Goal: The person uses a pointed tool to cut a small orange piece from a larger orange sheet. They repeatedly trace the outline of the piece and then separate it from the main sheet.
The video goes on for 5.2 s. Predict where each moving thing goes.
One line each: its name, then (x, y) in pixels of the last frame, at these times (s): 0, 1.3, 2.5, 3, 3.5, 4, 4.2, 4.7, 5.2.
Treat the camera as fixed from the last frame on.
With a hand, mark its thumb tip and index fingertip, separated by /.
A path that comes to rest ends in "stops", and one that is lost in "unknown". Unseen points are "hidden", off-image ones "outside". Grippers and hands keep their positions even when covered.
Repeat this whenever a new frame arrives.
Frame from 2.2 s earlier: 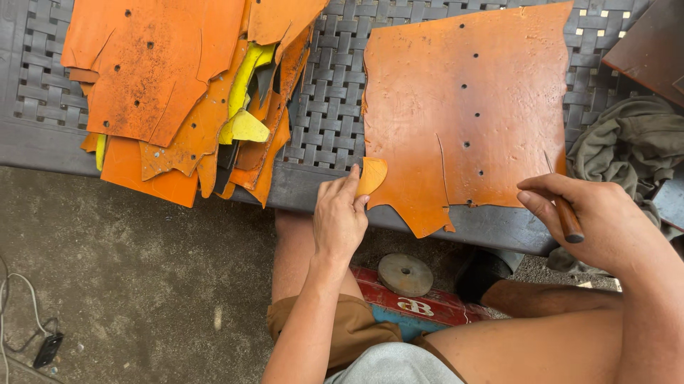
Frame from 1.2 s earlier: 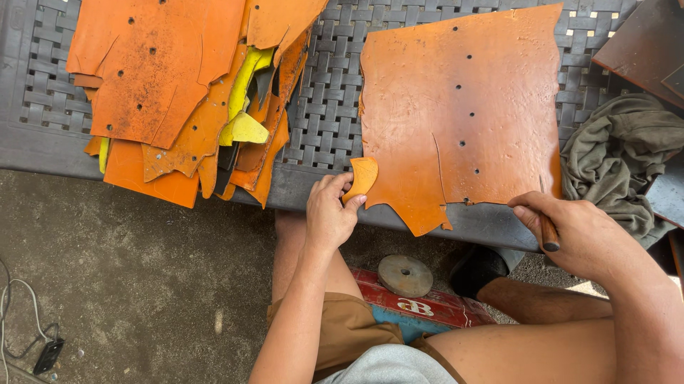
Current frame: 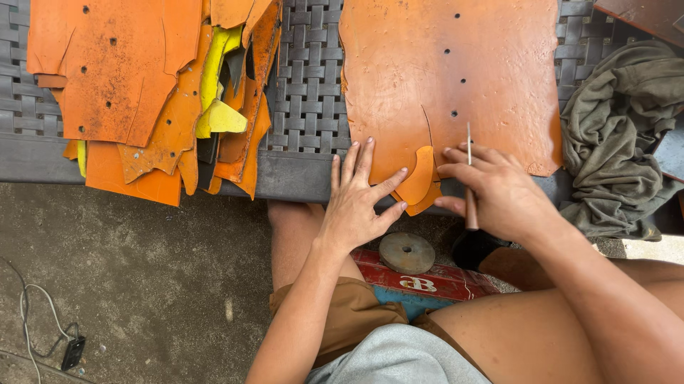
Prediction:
small curved orange template piece: (419, 176) (414, 171) (421, 171) (422, 151) (418, 143) hidden hidden hidden hidden
awl with brown wooden handle: (470, 192) (524, 154) (469, 208) (457, 247) (483, 228) (418, 254) (417, 254) (423, 255) (414, 248)
left hand: (403, 207)/(406, 173) (403, 192)/(414, 165) (400, 181)/(419, 160) (407, 178)/(403, 181) (419, 171)/(417, 174) (422, 174)/(422, 176) (420, 176)/(422, 178) (425, 174)/(426, 175) (425, 181)/(426, 179)
right hand: (441, 202)/(442, 169) (494, 128)/(472, 128) (451, 184)/(442, 180) (438, 220)/(426, 213) (465, 202)/(450, 200) (400, 227)/(399, 219) (396, 225)/(397, 220) (401, 226)/(400, 221) (391, 225)/(398, 220)

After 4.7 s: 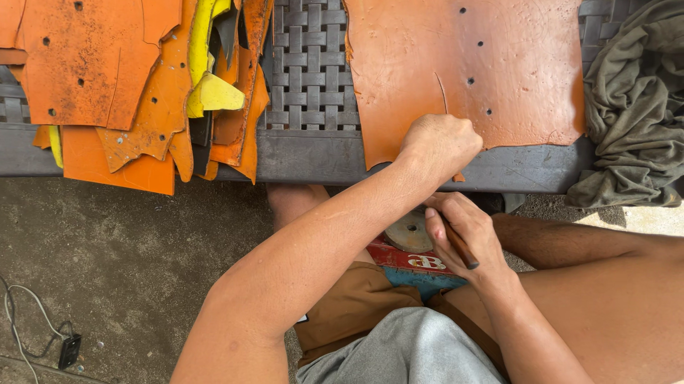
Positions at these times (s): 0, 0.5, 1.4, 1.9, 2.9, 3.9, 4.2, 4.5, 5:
small curved orange template piece: hidden hidden (430, 175) (429, 174) (437, 155) (410, 161) (407, 165) (432, 147) (440, 120)
awl with brown wooden handle: (455, 239) (444, 232) (432, 112) (422, 112) (447, 62) (651, 67) (603, 93) (611, 110) (585, 119)
left hand: (446, 154)/(446, 155) (445, 162)/(447, 159) (453, 160)/(451, 160) (453, 154)/(451, 157) (445, 155)/(443, 154) (418, 191)/(401, 170) (394, 184)/(380, 133) (415, 152)/(429, 144) (440, 144)/(423, 112)
right hand: (430, 209)/(428, 204) (418, 208)/(423, 203) (394, 131)/(411, 152) (398, 133)/(417, 141) (422, 77)/(433, 98) (563, 53)/(558, 53) (555, 83)/(556, 74) (569, 99)/(569, 97) (546, 114)/(552, 107)

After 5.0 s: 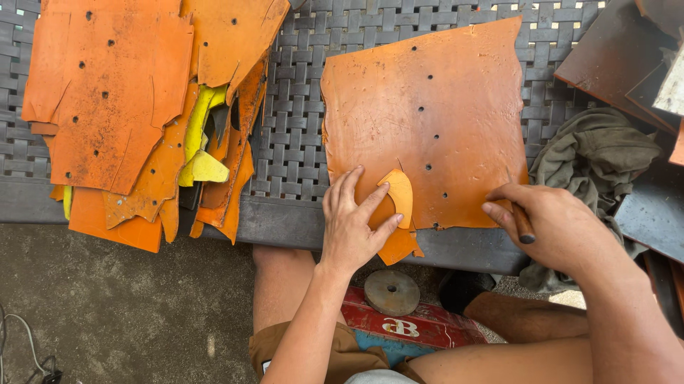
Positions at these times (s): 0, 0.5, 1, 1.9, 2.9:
small curved orange template piece: (400, 196) (424, 173) (427, 162) (423, 192) (427, 190)
awl with brown wooden handle: (519, 215) (468, 195) (459, 185) (465, 190) (459, 185)
left hand: (399, 218)/(385, 188) (426, 200)/(413, 167) (434, 192)/(413, 160) (421, 211)/(411, 172) (419, 216)/(425, 189)
right hand: (485, 208)/(494, 198) (443, 204)/(449, 176) (438, 194)/(441, 167) (443, 194)/(448, 175) (436, 192)/(443, 170)

